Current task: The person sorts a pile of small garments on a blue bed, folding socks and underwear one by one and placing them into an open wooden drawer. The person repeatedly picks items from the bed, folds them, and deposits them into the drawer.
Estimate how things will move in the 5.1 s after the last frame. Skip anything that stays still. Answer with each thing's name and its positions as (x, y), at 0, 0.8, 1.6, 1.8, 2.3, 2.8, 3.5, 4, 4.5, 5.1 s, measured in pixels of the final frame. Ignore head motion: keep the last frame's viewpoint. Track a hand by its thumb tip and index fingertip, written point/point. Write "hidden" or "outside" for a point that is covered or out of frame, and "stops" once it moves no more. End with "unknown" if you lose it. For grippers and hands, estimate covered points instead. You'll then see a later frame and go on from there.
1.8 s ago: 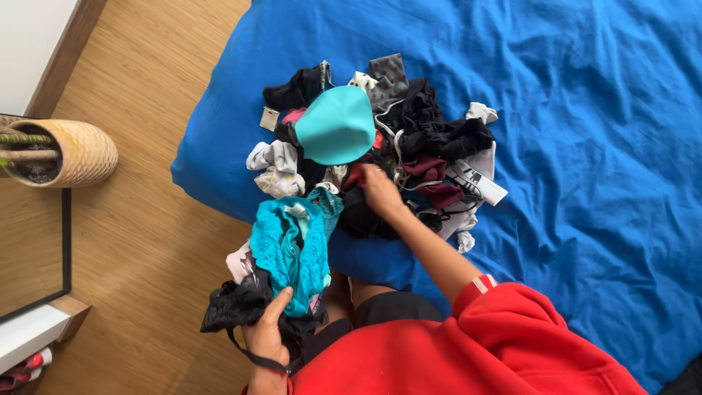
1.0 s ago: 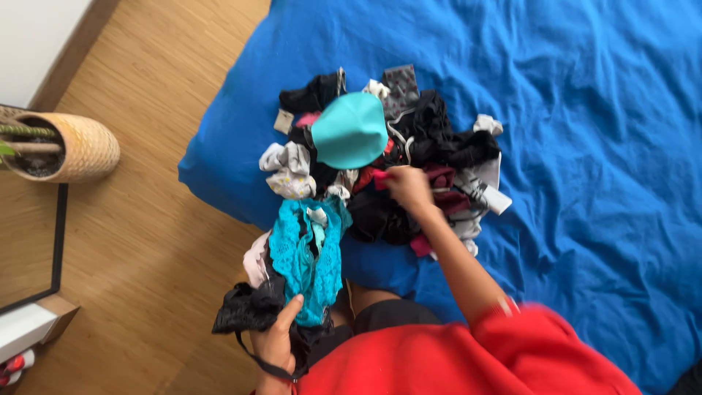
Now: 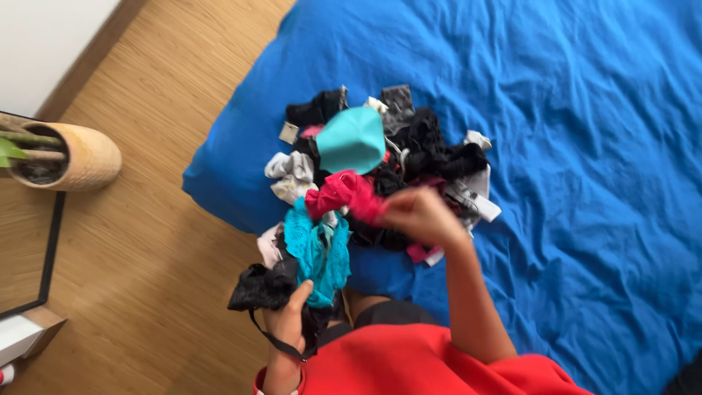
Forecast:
bundle of turquoise, pale pink and black underwear: (299, 267) (306, 255) (291, 259) (292, 259) (302, 254) (323, 253) (314, 245) (275, 315) outside outside
hot pink lace underwear: (343, 197) (327, 231) (313, 234) (316, 236) (329, 231) (356, 229) (344, 210) (323, 254) outside outside
black lace underwear: hidden hidden (430, 151) (430, 150) (443, 142) (597, 210) (353, 250) (281, 275) (231, 340) outside
maroon garment: (432, 183) (432, 183) (459, 179) (454, 172) stops
left hand: (311, 276)/(288, 259) (323, 264)/(298, 250) (303, 274)/(274, 256) (305, 274)/(276, 256) (314, 269)/(290, 250) (332, 263)/(306, 241) (329, 283)/(314, 250) (277, 251)/(268, 212) unknown
right hand: (386, 202)/(386, 205) (363, 184)/(370, 178) (426, 164)/(463, 155) (425, 160)/(427, 159) (482, 153)/(483, 134) (642, 200)/(653, 182) (345, 303)/(317, 301) (366, 219)/(363, 211) (383, 191)/(374, 191) (114, 368)/(109, 374)

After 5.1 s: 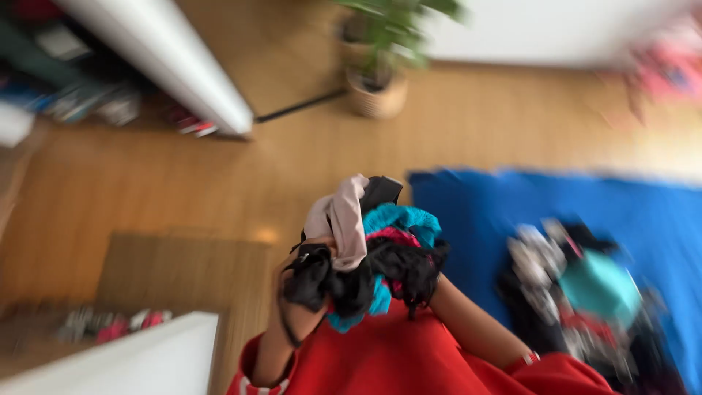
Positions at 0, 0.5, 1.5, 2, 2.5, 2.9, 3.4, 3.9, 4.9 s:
bundle of turquoise, pale pink and black underwear: (362, 252) (162, 179) outside outside outside stops
hot pink lace underwear: (393, 237) (82, 180) hidden hidden outside stops
black lace underwear: (400, 269) (198, 178) hidden hidden hidden hidden hidden hidden hidden
black padded bra: (537, 324) (537, 324) (537, 324) (537, 324) (537, 324) (537, 324) (537, 324) (537, 324) (643, 390)
left hand: (301, 257)/(317, 239) (93, 184)/(22, 176) outside outside outside (88, 392)/outside (361, 348)/(373, 361) (467, 349)/(474, 345) (617, 365)/(626, 356)
right hand: (385, 204)/(370, 201) (163, 186)/(153, 190) outside outside outside outside (359, 387)/(377, 385) (520, 367)/(531, 361) outside

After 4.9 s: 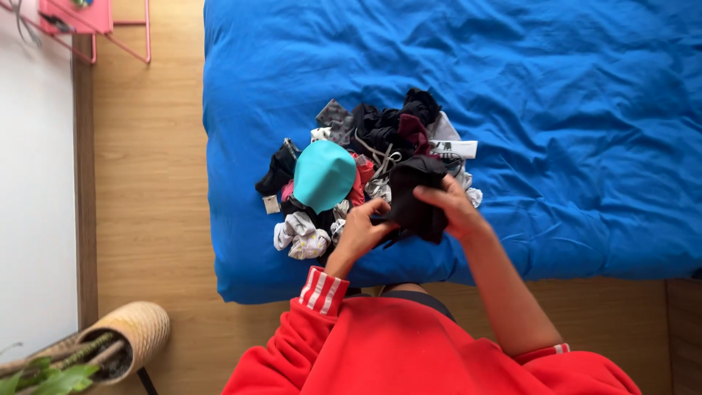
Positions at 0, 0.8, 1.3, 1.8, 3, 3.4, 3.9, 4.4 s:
black padded bra: (417, 197) (419, 226) (399, 270) outside outside outside outside outside
left hand: (398, 226)/(389, 212) (429, 238)/(427, 231) (394, 278)/(392, 267) outside outside outside outside outside
right hand: (412, 193)/(413, 179) (517, 168)/(488, 137) (427, 292)/(418, 273) outside outside outside outside outside

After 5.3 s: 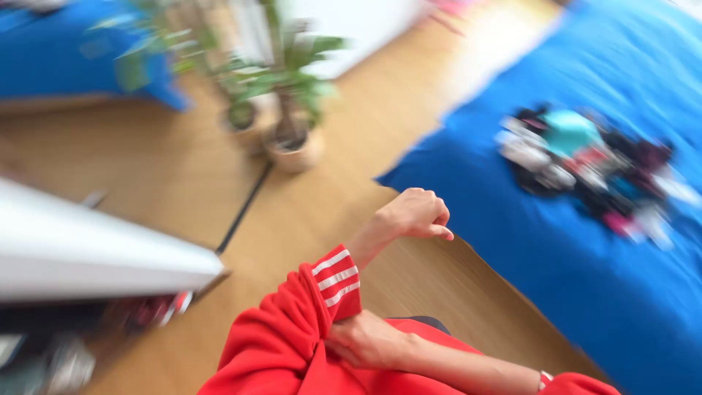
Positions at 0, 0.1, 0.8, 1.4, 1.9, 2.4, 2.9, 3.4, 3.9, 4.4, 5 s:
pair of white socks with yellow dots: (526, 155) (526, 155) (526, 155) (527, 156) (616, 113) (649, 119) (650, 146) (576, 222) (524, 326) outside (462, 338)
left hand: (448, 239)/(428, 231) (479, 241)/(462, 228) (497, 181)/(497, 173) (513, 162)/(498, 163) (598, 134)/(587, 126) (635, 120)/(629, 123) (634, 160)/(635, 159) (542, 231)/(544, 233) (523, 313)/(523, 308) (422, 357)/(455, 360) (471, 358)/(465, 362)
right hand: (330, 339)/(337, 344) (357, 307)/(370, 312) (446, 143)/(441, 146) (559, 156)/(557, 156) (596, 140)/(602, 137) (628, 151)/(626, 145) (646, 178)/(638, 180) (557, 241)/(563, 245) (476, 341)/(481, 371) (442, 393)/outside (448, 393)/(450, 388)

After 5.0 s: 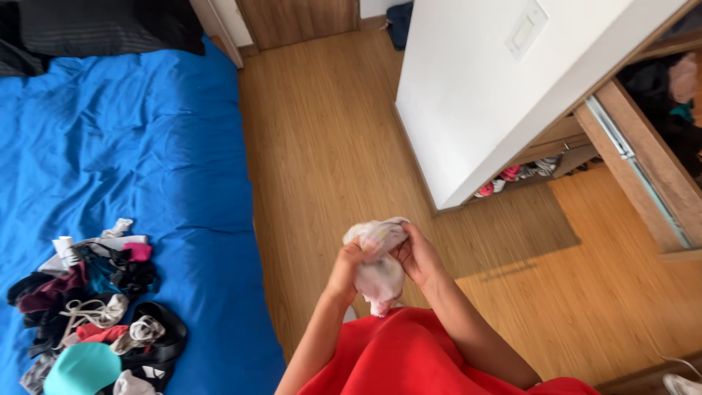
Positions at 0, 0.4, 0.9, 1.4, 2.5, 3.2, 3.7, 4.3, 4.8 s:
pair of white socks with yellow dots: (376, 261) (347, 247) (379, 267) (367, 275) (356, 267) (389, 246) (365, 258) (358, 256) (369, 252)
left hand: (369, 238)/(373, 236) (373, 260)/(368, 250) (373, 273)/(375, 275) (397, 240)/(386, 259) (360, 253)/(364, 243) (350, 239)/(341, 242) (353, 253)/(357, 251) (363, 280)/(356, 269) (359, 260)/(362, 255)
right hand: (398, 223)/(394, 225) (383, 238)/(391, 224) (392, 249)/(392, 231) (358, 264)/(357, 250) (424, 253)/(432, 245) (375, 260)/(401, 252) (376, 259)/(381, 252) (366, 256)/(376, 249) (372, 252)/(386, 236)

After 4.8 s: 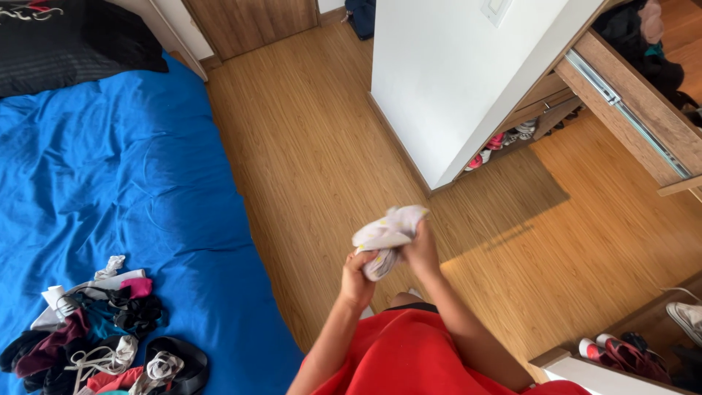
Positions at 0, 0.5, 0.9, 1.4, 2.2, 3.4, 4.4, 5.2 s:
pair of white socks with yellow dots: (388, 238) (386, 258) (400, 251) (384, 227) (397, 243) (407, 259) outside outside
left hand: (381, 247)/(383, 242) (391, 273)/(386, 272) (376, 255)/(375, 254) (387, 243)/(391, 251) (380, 250)/(364, 220) (385, 232)/(394, 232) (700, 124)/(673, 105) outside
right hand: (390, 238)/(401, 220) (396, 254)/(399, 250) (423, 237)/(429, 225) (385, 249)/(398, 240) (402, 244)/(399, 228) (415, 242)/(415, 239) outside outside

